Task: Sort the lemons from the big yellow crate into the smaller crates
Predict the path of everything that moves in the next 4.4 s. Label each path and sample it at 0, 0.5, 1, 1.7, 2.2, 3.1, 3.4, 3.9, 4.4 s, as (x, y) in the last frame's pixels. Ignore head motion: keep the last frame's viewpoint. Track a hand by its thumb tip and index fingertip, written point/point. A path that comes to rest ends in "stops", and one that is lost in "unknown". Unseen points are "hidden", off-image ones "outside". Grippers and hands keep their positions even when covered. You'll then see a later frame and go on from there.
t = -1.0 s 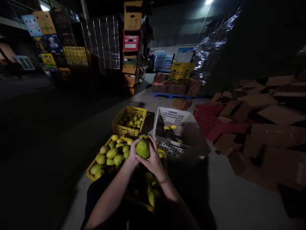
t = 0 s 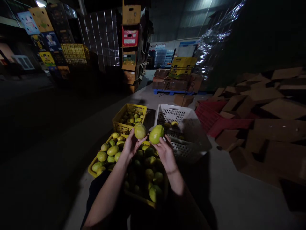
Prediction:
large green lemon: (156, 134) (159, 141) (158, 144) (156, 143) (155, 140) (162, 145) (164, 147) (162, 148) (157, 147)
round yellow-green lemon: (140, 132) (136, 135) (136, 135) (136, 134) (138, 132) (135, 139) (135, 144) (137, 144) (140, 142)
left hand: (136, 127)/(139, 127) (133, 132)/(140, 131) (133, 131)/(140, 130) (131, 129)/(138, 129) (136, 129)/(137, 127) (131, 132)/(138, 130) (133, 138)/(137, 133) (133, 136)/(137, 130) (136, 135)/(139, 128)
right hand: (159, 137)/(160, 134) (163, 136)/(159, 135) (160, 138)/(156, 138) (158, 139)/(155, 137) (153, 138)/(158, 135) (164, 139)/(157, 136) (166, 139)/(159, 137) (166, 142)/(163, 136) (162, 140)/(159, 135)

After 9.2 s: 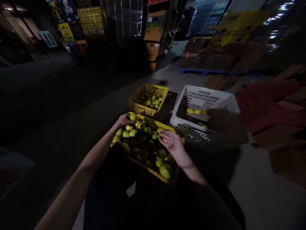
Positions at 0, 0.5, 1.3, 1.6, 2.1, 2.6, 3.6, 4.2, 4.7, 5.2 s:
large yellow lemon: (161, 132) (157, 138) (164, 136) (162, 138) (173, 140) (168, 138) (182, 131) (177, 126) stops
pale yellow lemon: hidden hidden (139, 145) (154, 158) (154, 158) (154, 158) (154, 158) hidden hidden hidden
left hand: (136, 124)/(134, 119) (128, 143)/(125, 138) (138, 142)/(137, 139) (150, 155)/(151, 148) (127, 147)/(127, 143) (133, 152)/(133, 147) (158, 111)/(166, 116) (155, 113)/(161, 114) (154, 111)/(165, 112) (157, 117)/(166, 117)
right hand: (165, 130)/(165, 130) (155, 132)/(156, 133) (167, 131)/(163, 131) (164, 132)/(161, 132) (176, 133)/(171, 132) (170, 131)/(167, 131) (188, 123)/(181, 125) (182, 123)/(177, 120) (167, 128)/(175, 121) (181, 120)/(171, 125)

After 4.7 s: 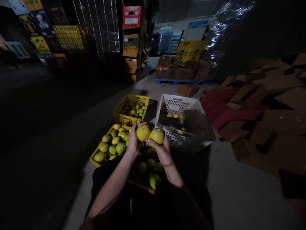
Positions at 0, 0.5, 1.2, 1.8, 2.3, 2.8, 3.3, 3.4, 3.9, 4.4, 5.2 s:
large yellow lemon: (157, 136) (156, 136) (156, 133) (156, 139) (153, 141) (154, 139) (154, 141) (156, 142) (161, 145) (159, 143) (157, 137)
bright yellow lemon: (143, 133) (145, 132) (143, 128) (138, 131) (137, 131) (137, 133) (136, 133) (135, 135) (143, 141) (139, 137) (138, 129)
left hand: (135, 123)/(145, 123) (139, 128)/(147, 128) (141, 126)/(143, 125) (134, 126)/(142, 126) (134, 125)/(141, 124) (133, 127)/(137, 126) (133, 129)/(136, 127) (134, 128)/(137, 129) (143, 128)/(147, 134) (138, 127)/(141, 129) (133, 125)/(139, 122)
right hand: (148, 139)/(155, 130) (159, 129)/(152, 135) (152, 138)/(159, 127) (164, 128)/(153, 133) (157, 131)/(152, 134) (159, 129)/(153, 132) (156, 133)/(151, 135) (158, 133)/(152, 135) (164, 134)/(156, 138) (163, 132)/(155, 136) (161, 130)/(154, 131)

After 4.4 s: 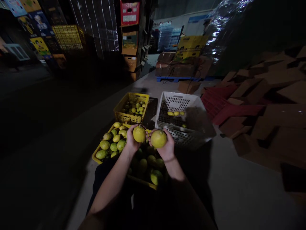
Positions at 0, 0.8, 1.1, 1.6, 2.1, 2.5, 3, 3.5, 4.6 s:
large yellow lemon: (159, 139) (157, 134) (155, 133) (153, 132) (157, 130) (155, 132) (157, 132) (160, 132) (157, 136)
bright yellow lemon: (140, 134) (138, 126) (139, 126) (138, 125) (139, 124) (140, 125) (142, 127) (142, 128) (139, 132)
left hand: (138, 125)/(141, 126) (133, 122)/(139, 120) (133, 122)/(140, 121) (143, 124)/(141, 121) (147, 134)/(138, 116) (144, 136)/(141, 120) (143, 136)/(142, 119) (143, 137)/(142, 120) (137, 125)/(141, 125)
right hand: (163, 128)/(154, 132) (161, 127)/(154, 128) (159, 126)/(155, 128) (151, 132)/(154, 129) (149, 139)/(156, 126) (148, 141)/(155, 127) (151, 140)/(157, 127) (155, 141)/(158, 129) (165, 125)/(155, 131)

